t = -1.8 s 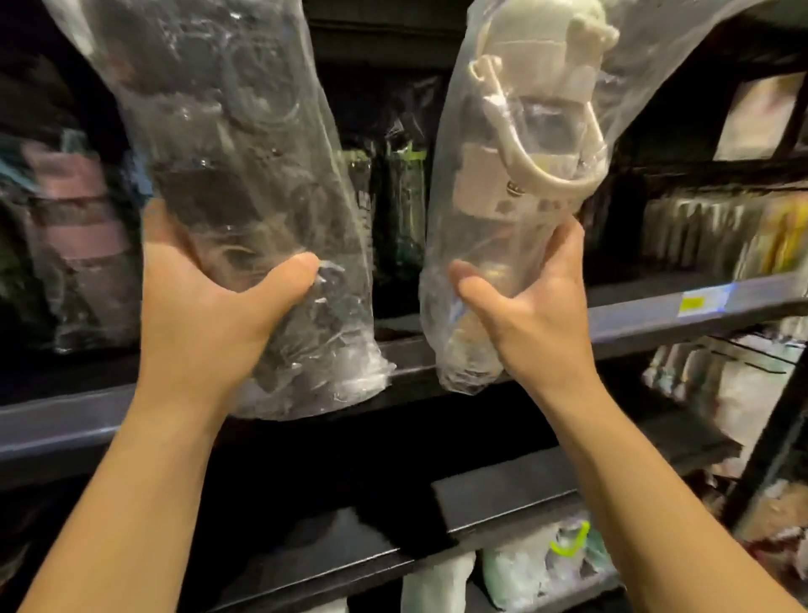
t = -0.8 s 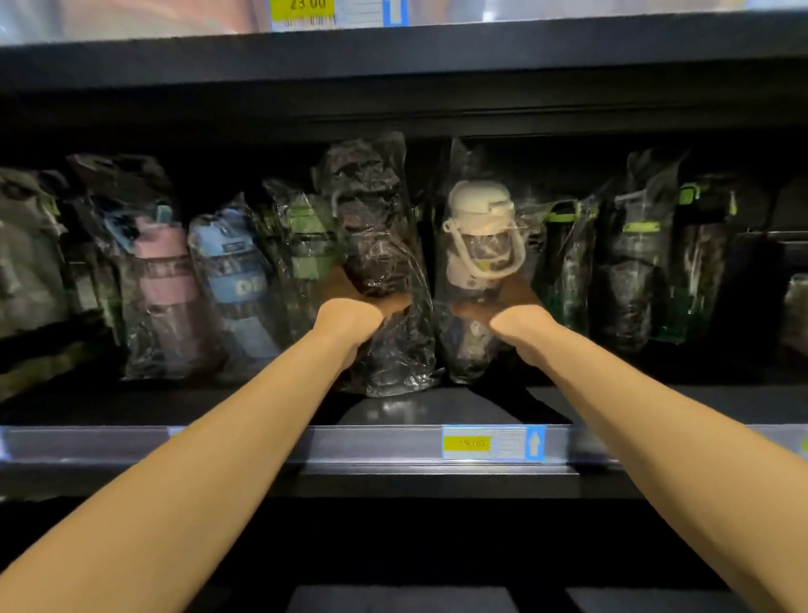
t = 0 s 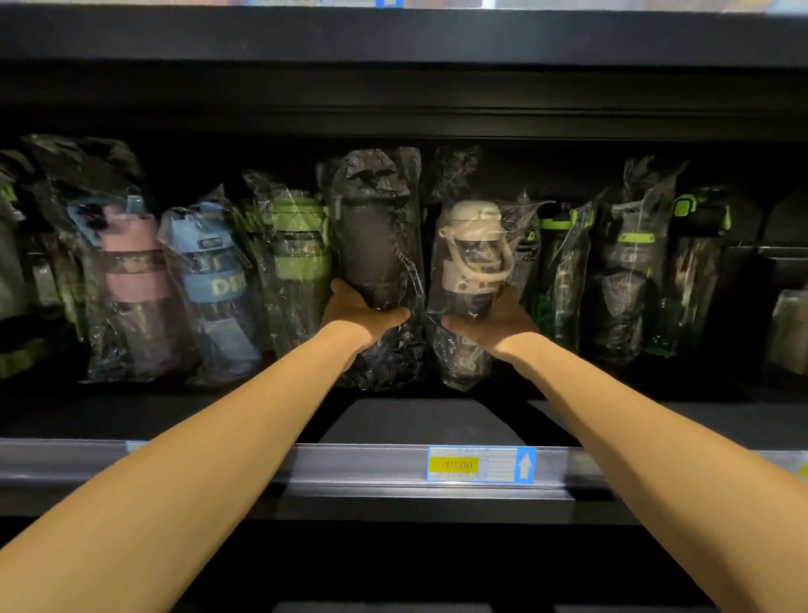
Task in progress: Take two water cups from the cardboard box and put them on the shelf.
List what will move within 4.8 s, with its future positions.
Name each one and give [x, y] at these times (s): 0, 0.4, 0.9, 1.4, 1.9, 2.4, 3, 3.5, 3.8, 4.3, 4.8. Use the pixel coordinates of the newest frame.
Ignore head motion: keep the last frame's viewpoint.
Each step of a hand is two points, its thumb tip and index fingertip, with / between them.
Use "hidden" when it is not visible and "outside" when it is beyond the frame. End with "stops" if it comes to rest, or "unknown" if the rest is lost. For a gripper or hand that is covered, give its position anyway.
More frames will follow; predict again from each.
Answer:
left hand: [407, 309]/[347, 287] [369, 357]/[338, 328] outside unknown
right hand: [441, 322]/[492, 293] [458, 361]/[514, 344] outside outside unknown

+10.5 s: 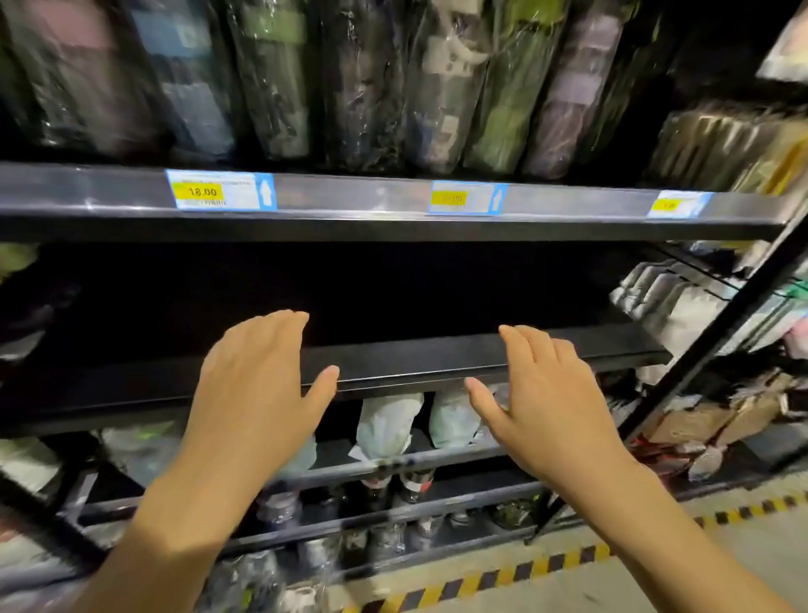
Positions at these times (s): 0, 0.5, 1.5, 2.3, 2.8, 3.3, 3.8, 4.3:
left hand: [334, 372]/[303, 321] outside outside outside outside outside outside outside
right hand: [469, 378]/[502, 325] outside/[414, 573] outside outside outside outside outside outside

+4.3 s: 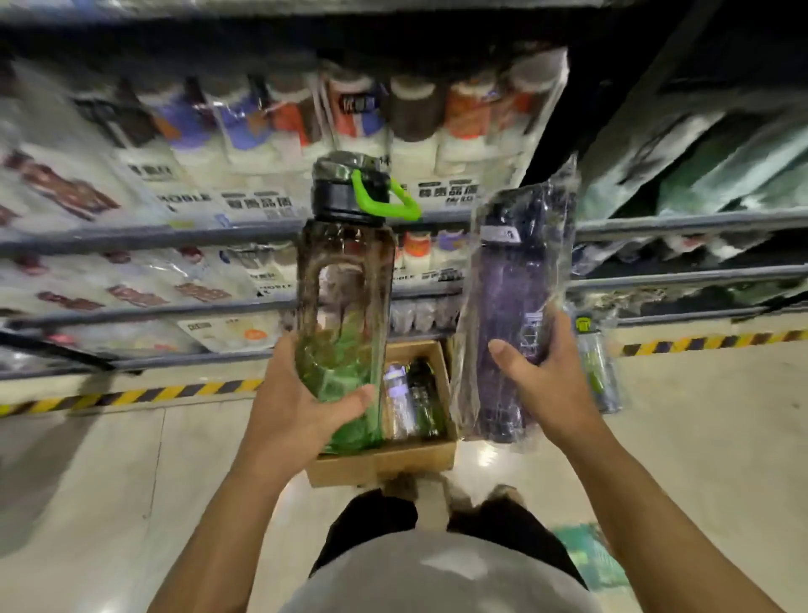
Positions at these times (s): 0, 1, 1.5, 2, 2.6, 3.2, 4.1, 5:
black-green bottle with green loop handle: [345, 307] hidden hidden hidden hidden hidden outside outside
dark purple bottle in plastic bag: [511, 313] hidden hidden hidden hidden outside outside outside

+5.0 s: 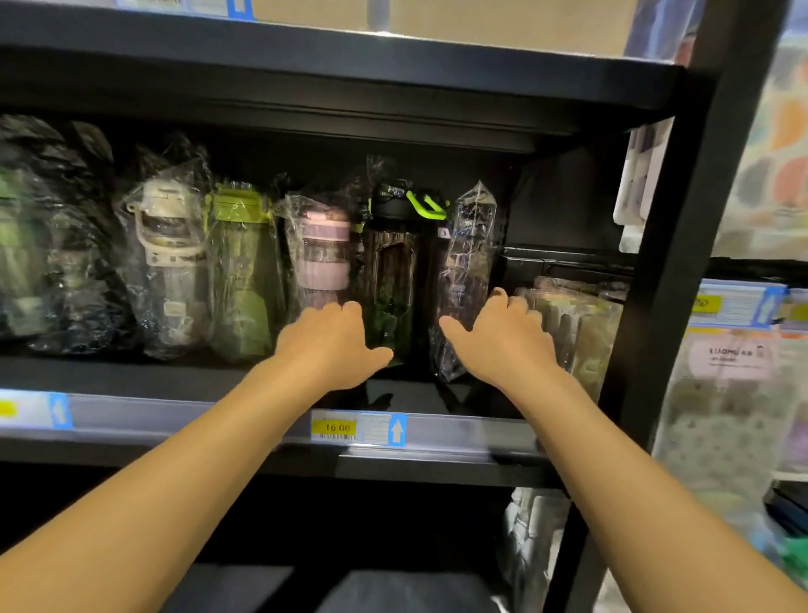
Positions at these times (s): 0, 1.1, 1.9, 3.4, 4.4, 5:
right hand: [444, 314]/[498, 295] outside outside outside outside outside

